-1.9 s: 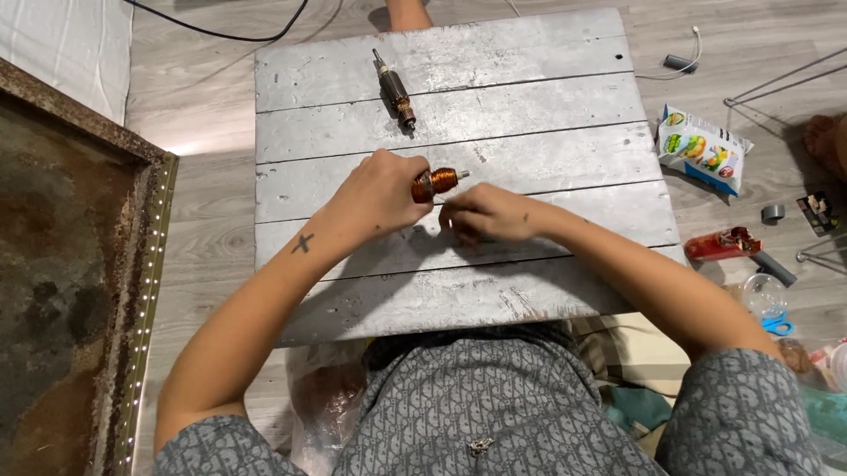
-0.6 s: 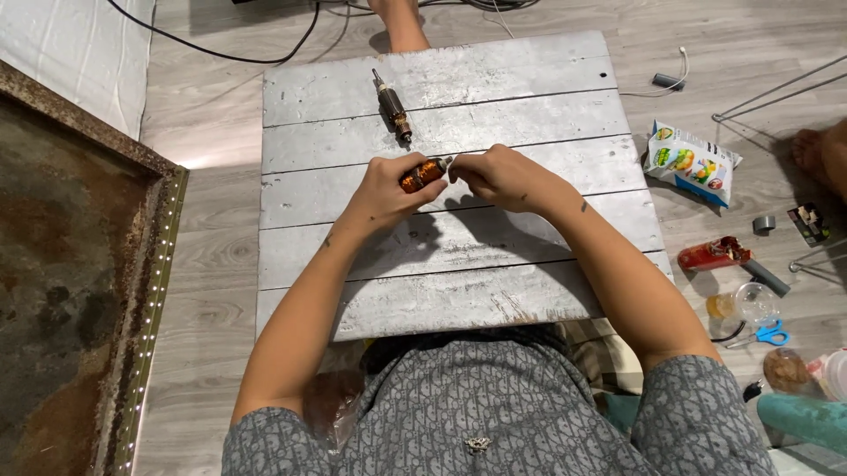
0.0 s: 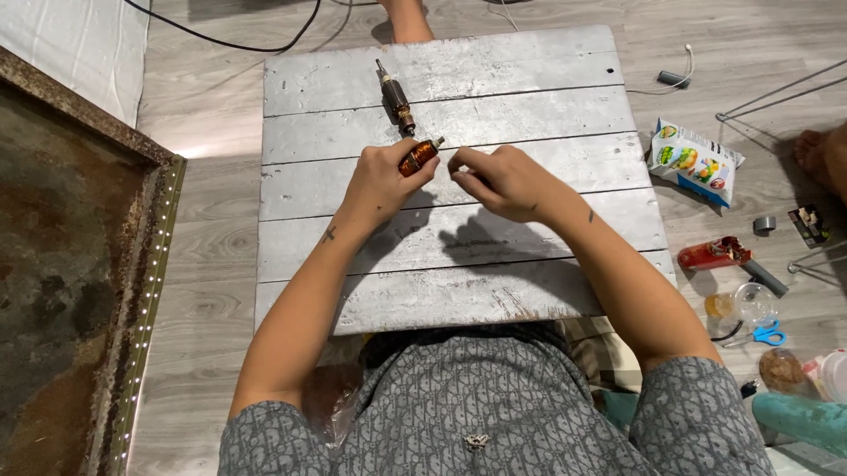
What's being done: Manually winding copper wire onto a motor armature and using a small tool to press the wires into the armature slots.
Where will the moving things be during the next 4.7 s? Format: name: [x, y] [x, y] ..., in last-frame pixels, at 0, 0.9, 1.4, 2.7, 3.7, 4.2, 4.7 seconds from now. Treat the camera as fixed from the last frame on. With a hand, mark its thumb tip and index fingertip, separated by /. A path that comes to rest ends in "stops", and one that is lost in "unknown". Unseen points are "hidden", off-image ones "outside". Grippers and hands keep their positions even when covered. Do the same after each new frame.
copper-wound motor armature: [412, 163] [413, 166] [411, 159] [414, 163] [419, 167] [438, 231] [410, 163]
left hand: [438, 158]/[417, 164] [440, 165]/[418, 166] [437, 157]/[417, 159] [431, 178]/[424, 177] [430, 177]/[426, 167] [435, 249]/[432, 237] [427, 176]/[415, 174]
right hand: [460, 175]/[451, 175] [476, 142]/[473, 140] [454, 181]/[451, 183] [467, 172]/[453, 175] [439, 170]/[446, 186] [471, 176]/[476, 180] [451, 197]/[444, 197]

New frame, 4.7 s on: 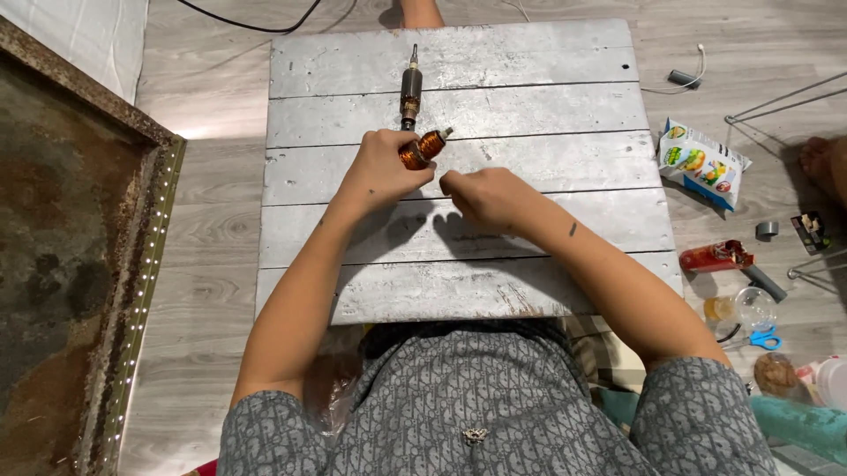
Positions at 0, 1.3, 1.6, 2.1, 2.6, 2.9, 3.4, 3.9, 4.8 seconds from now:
copper-wound motor armature: [416, 153] [443, 209] [447, 206] [439, 173] [428, 166] [429, 159] [433, 167] [447, 182] [487, 116]
left hand: [433, 166]/[421, 164] [456, 226]/[449, 215] [466, 222]/[444, 210] [456, 194]/[455, 177] [443, 148]/[456, 149] [438, 144]/[450, 140] [451, 156]/[446, 150] [464, 180]/[451, 160] [391, 118]/[389, 159]
right hand: [456, 189]/[449, 189] [486, 170]/[480, 179] [469, 177]/[468, 181] [462, 162]/[467, 171] [460, 154]/[468, 156] [455, 155]/[464, 158] [464, 153]/[467, 84] [466, 187]/[450, 167] [509, 132]/[500, 104]

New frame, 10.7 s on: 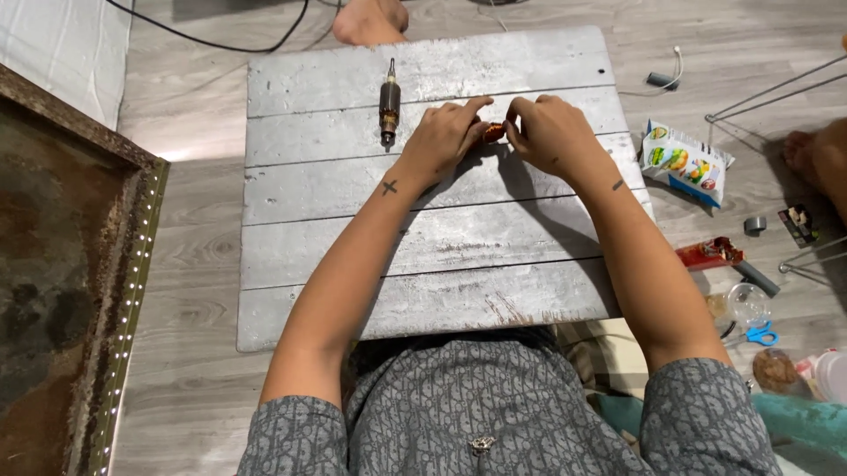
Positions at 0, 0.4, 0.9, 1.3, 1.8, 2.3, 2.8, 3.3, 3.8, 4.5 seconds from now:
copper-wound motor armature: [478, 134] [473, 133] [472, 127] [447, 103] [449, 187] [401, 127] [424, 160] [421, 175] [405, 135] [434, 191]
left hand: [487, 123]/[488, 102] [493, 135]/[487, 124] [485, 140]/[482, 117] [468, 106]/[466, 87] [466, 199]/[456, 184] [429, 131]/[425, 133] [444, 168]/[438, 162] [444, 191]/[444, 185] [427, 135]/[419, 132] [450, 207]/[443, 197]
right hand: [513, 126]/[518, 125] [508, 129]/[511, 138] [501, 130]/[499, 135] [491, 130]/[495, 143] [490, 139]/[472, 134] [467, 159]/[467, 178] [457, 172]/[458, 187] [469, 158]/[469, 167] [451, 171]/[457, 190] [469, 166]/[479, 187]

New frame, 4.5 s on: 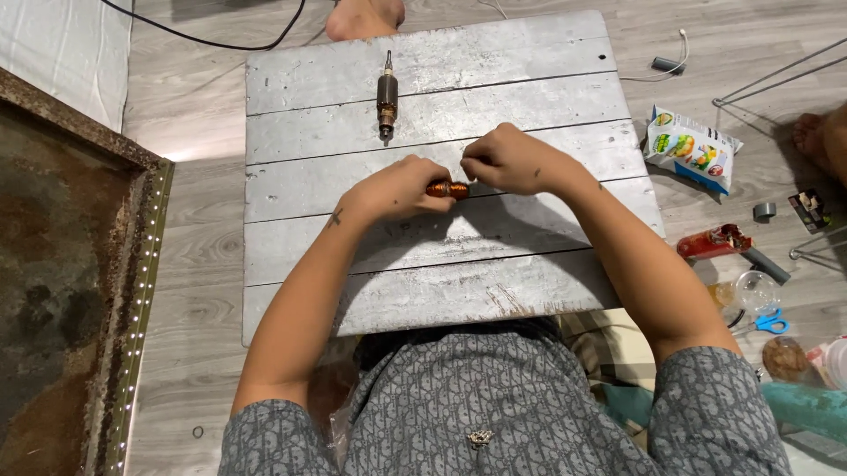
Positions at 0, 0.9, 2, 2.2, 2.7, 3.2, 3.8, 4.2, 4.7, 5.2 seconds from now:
copper-wound motor armature: [435, 189] [430, 186] [427, 181] [426, 176] [420, 162] [418, 157] [416, 159] [411, 157] [415, 160] [436, 142]
left hand: [450, 204]/[444, 195] [444, 201]/[441, 199] [449, 192]/[442, 190] [449, 189]/[435, 183] [441, 170]/[439, 155] [446, 157]/[444, 149] [443, 165]/[444, 163] [441, 161]/[442, 159] [441, 164]/[437, 174] [404, 127]/[426, 141]
right hand: [468, 162]/[480, 183] [463, 166]/[472, 178] [466, 160]/[471, 173] [458, 165]/[462, 169] [461, 168]/[455, 163] [447, 164]/[441, 140] [444, 163]/[438, 152] [438, 165]/[427, 138] [441, 168]/[427, 149] [461, 137]/[459, 117]

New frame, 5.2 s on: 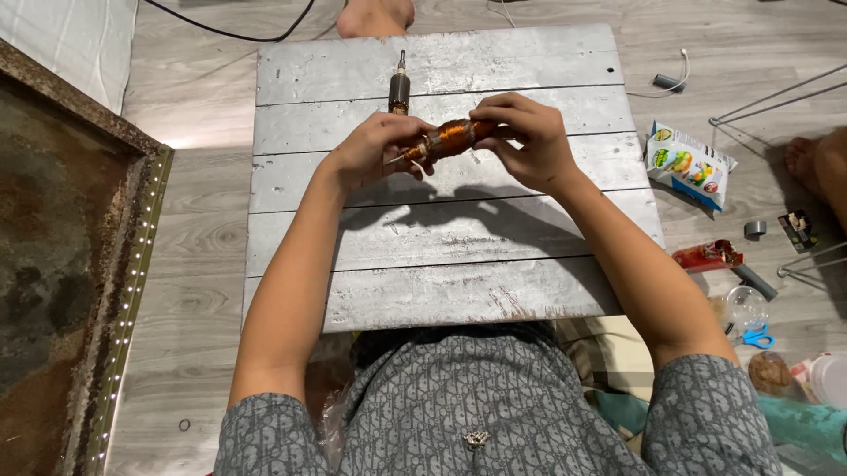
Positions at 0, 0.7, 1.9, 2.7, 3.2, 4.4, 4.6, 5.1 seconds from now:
copper-wound motor armature: [447, 139] [438, 155] [457, 133] [457, 142] [456, 143] [457, 149] [456, 151] [452, 160]
left hand: [417, 122]/[437, 138] [433, 116]/[439, 120] [439, 143]/[432, 146] [446, 150]/[452, 130] [446, 155]/[452, 132] [451, 157]/[451, 141] [450, 154]/[451, 143] [445, 145]/[446, 146]
right hand: [474, 135]/[473, 114] [460, 158]/[456, 131] [468, 139]/[471, 117] [473, 155]/[472, 127] [472, 156]/[467, 116] [479, 156]/[472, 138] [476, 159]/[470, 139] [475, 156]/[462, 133]

